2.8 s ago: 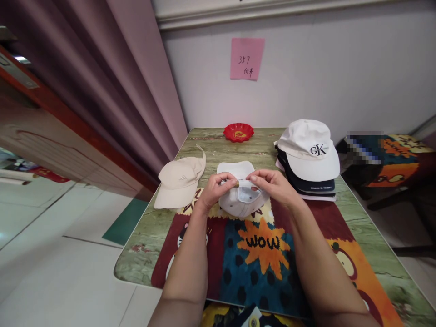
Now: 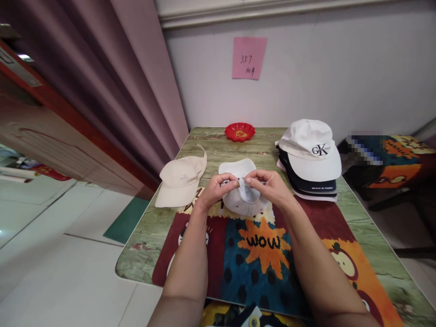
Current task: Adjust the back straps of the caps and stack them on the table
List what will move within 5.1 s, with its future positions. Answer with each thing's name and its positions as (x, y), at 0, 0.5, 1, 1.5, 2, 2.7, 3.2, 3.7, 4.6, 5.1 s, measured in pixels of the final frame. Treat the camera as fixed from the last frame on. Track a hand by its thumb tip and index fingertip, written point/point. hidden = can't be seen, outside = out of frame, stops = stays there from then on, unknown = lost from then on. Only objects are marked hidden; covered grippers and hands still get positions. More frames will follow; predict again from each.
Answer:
white cap with navy polo logo: (242, 189) (242, 189) (243, 189) (243, 190) (240, 189) (247, 189) (245, 194) (253, 178) (312, 120) (312, 133)
left hand: (239, 183)/(239, 186) (237, 183)/(237, 184) (236, 184)/(235, 186) (224, 174)/(232, 176) (219, 190)/(227, 185) (217, 168)/(232, 167) (204, 173)/(231, 167) (231, 175)/(232, 170) (238, 173)/(241, 171) (224, 170)/(223, 170)
right hand: (246, 181)/(246, 184) (257, 181)/(260, 189) (260, 176)/(260, 189) (274, 180)/(261, 168) (259, 185)/(250, 180) (281, 161)/(263, 159) (271, 162)/(255, 162) (284, 156)/(269, 155) (324, 154)/(330, 150) unknown

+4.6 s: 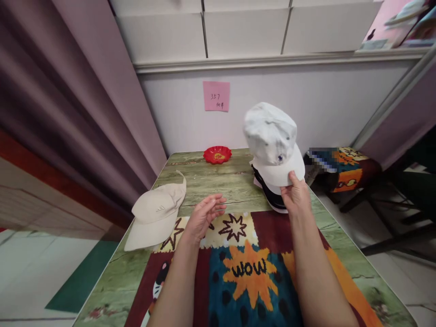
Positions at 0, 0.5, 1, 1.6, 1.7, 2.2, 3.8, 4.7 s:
white cap with navy polo logo: (274, 145) (276, 156) (278, 166) stops
beige baseball cap: (155, 214) (155, 214) (155, 214) (158, 214) (160, 213) (209, 188) (229, 200) (227, 205)
left hand: (217, 199)/(221, 196) (204, 197)/(204, 197) (171, 201)/(141, 201) (175, 211)/(155, 207) (174, 210)/(157, 208) (216, 197)/(196, 187) (222, 202)/(222, 195) (220, 197)/(220, 192)

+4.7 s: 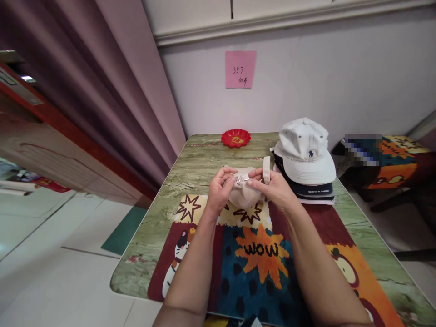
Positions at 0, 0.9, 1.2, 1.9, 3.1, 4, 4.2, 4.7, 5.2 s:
right hand: (246, 182)/(249, 179) (243, 180)/(244, 182) (241, 179)/(244, 182) (253, 177)/(250, 188) (242, 179)/(242, 186) (244, 181)/(244, 189) (243, 184)/(247, 193) (245, 184)/(249, 193) unknown

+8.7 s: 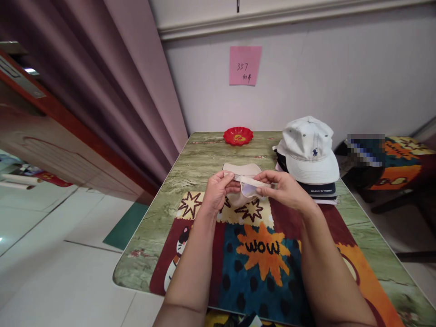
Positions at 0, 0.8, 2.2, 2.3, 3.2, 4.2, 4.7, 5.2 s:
beige baseball cap: (243, 183) (241, 183) (242, 183) (242, 183) (244, 185) (238, 180) (244, 192) (242, 197)
left hand: (238, 173)/(235, 176) (241, 176)/(236, 177) (246, 185)/(247, 180) (246, 185)/(247, 180) (240, 187)/(235, 190) (220, 188)/(220, 186) (206, 171)/(215, 169) (201, 174)/(221, 167)
right hand: (255, 190)/(253, 184) (244, 189)/(243, 174) (247, 186)/(248, 189) (248, 185)/(249, 188) (256, 183)/(258, 190) (256, 187)/(253, 186) (280, 170)/(265, 169) (289, 191)/(251, 176)

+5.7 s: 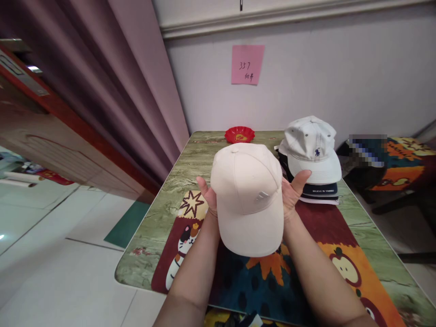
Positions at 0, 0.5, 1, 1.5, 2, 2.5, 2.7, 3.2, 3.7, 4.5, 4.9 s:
beige baseball cap: (247, 198) (272, 184) (226, 154) (263, 130) (309, 143) (315, 145) (315, 145) (315, 143) (316, 143) (319, 141) (319, 141)
left hand: (199, 179)/(230, 168) (245, 187)/(248, 182) (218, 169)/(215, 161) (235, 173)/(237, 167) (231, 174)/(233, 173) (232, 175)/(233, 174) (231, 175)/(232, 175) (229, 169)/(229, 168) (229, 163)/(227, 165) (245, 175)/(236, 146) (238, 175)/(233, 146)
right hand: (302, 173)/(249, 163) (306, 158)/(276, 148) (263, 170)/(257, 165) (298, 153)/(294, 152) (328, 164)/(340, 164) (335, 171)/(343, 171) (343, 167)/(366, 168) (298, 168)/(337, 158) (301, 169)/(333, 161) (257, 174)/(268, 144) (266, 172)/(278, 142)

